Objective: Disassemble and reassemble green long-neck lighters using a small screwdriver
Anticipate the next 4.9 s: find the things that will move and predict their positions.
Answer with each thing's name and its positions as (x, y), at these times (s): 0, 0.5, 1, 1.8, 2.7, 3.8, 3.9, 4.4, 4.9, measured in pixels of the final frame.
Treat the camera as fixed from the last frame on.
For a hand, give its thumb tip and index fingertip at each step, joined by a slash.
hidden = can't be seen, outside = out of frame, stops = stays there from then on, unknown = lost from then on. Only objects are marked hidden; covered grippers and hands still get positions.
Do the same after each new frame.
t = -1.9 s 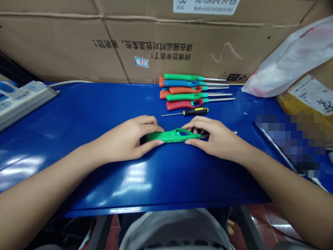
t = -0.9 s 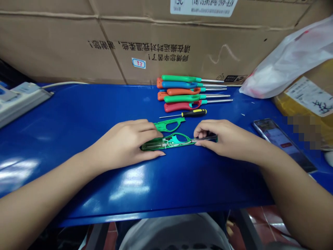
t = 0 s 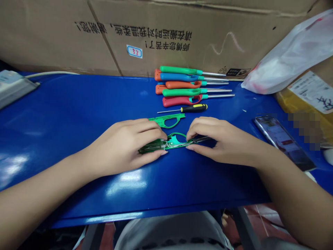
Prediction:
green long-neck lighter: (178, 142) (178, 143) (185, 143) (192, 143) (185, 141) (175, 140) stops
left hand: (165, 152)/(164, 142) (165, 151)/(168, 146) (181, 150)/(187, 144) (188, 142)/(191, 146) (180, 147)/(184, 144) (165, 149)/(171, 146) stops
right hand: (190, 147)/(189, 144) (192, 140)/(191, 146) (199, 142)/(195, 143) (198, 142)/(195, 145) (198, 143)/(193, 143) (186, 140)/(184, 143) (186, 140)/(182, 142) (186, 146)/(180, 149) (185, 148)/(178, 149)

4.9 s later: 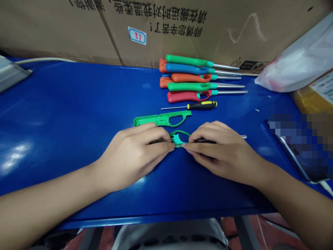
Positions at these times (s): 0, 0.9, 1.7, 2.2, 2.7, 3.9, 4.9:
left hand: (170, 151)/(175, 149) (171, 152)/(177, 147) (169, 152)/(175, 147) (168, 152)/(170, 146) (155, 146)/(158, 148) (155, 145)/(158, 146) (154, 145)/(161, 144)
right hand: (192, 150)/(184, 151) (190, 152)/(184, 150) (194, 150)/(186, 149) (190, 154)/(177, 149) (189, 156)/(175, 148) (186, 156)/(173, 147) (186, 156)/(173, 147)

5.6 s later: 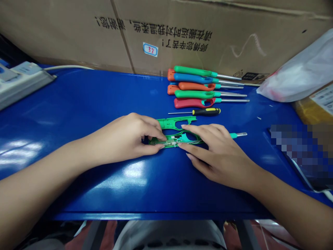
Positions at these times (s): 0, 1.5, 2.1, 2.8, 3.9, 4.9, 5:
green long-neck lighter: (182, 140) (189, 140) (189, 143) (189, 142) (187, 141) stops
green lighter casing half: (168, 124) (177, 123) (177, 130) (178, 136) (175, 140) stops
left hand: (163, 146)/(168, 146) (151, 126)/(166, 123) (166, 137)/(169, 129) (166, 145)/(174, 134) (169, 149)/(170, 138) (165, 149)/(165, 141) (164, 148)/(165, 140)
right hand: (191, 154)/(180, 146) (211, 127)/(206, 116) (203, 139)/(203, 135) (204, 141)/(203, 139) (206, 141)/(202, 141) (203, 143)/(199, 141) (201, 144)/(200, 141)

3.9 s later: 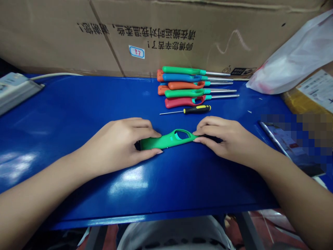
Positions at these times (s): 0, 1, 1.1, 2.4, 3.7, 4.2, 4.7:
green long-neck lighter: (179, 140) (177, 141) (177, 140) (180, 139) (185, 138) (185, 134) (186, 138)
green lighter casing half: (168, 140) (167, 140) (167, 140) (169, 138) (174, 138) (174, 131) (175, 136)
left hand: (160, 150)/(162, 139) (157, 150)/(157, 142) (156, 149)/(157, 141) (164, 147)/(165, 142) (173, 150)/(177, 137) (168, 130)/(169, 126) (170, 147)/(176, 133)
right hand: (197, 139)/(194, 139) (194, 141)/(191, 139) (193, 142)/(192, 139) (190, 142)/(189, 139) (187, 139)/(186, 138) (181, 146)/(176, 124) (182, 145)/(176, 128)

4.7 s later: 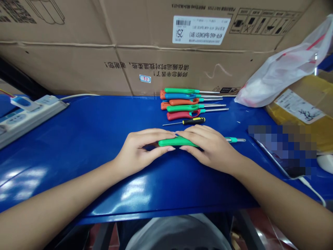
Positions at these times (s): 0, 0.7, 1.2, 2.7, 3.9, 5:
green long-neck lighter: (185, 142) (184, 141) (181, 132) (178, 142) (182, 138) (186, 143)
green lighter casing half: (176, 141) (175, 140) (171, 130) (172, 143) (173, 138) (177, 143)
small black and yellow screwdriver: (188, 122) (188, 122) (188, 122) (188, 122) (188, 122) (294, 72)
left hand: (172, 150)/(177, 139) (169, 146)/(171, 139) (162, 135)/(165, 127) (168, 150)/(169, 143) (170, 143)/(169, 133) (169, 148)/(172, 138)
right hand: (182, 148)/(177, 136) (186, 144)/(177, 136) (189, 136)/(186, 130) (182, 141)/(184, 143) (196, 137)/(193, 137) (279, 70)/(284, 76)

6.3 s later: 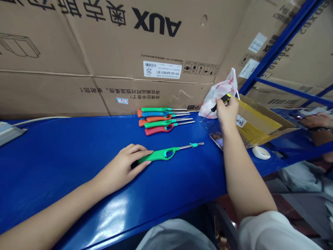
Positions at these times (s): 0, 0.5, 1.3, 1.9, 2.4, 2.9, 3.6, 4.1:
small black and yellow screwdriver: (220, 104) (160, 131) (163, 129) (164, 129) stops
left hand: (151, 162)/(155, 153) (143, 143)/(145, 144) (144, 146)/(144, 149) (145, 149)/(146, 151) (146, 151)/(147, 152) stops
right hand: (216, 99)/(222, 100) (165, 119)/(165, 123) (169, 118)/(168, 122) stops

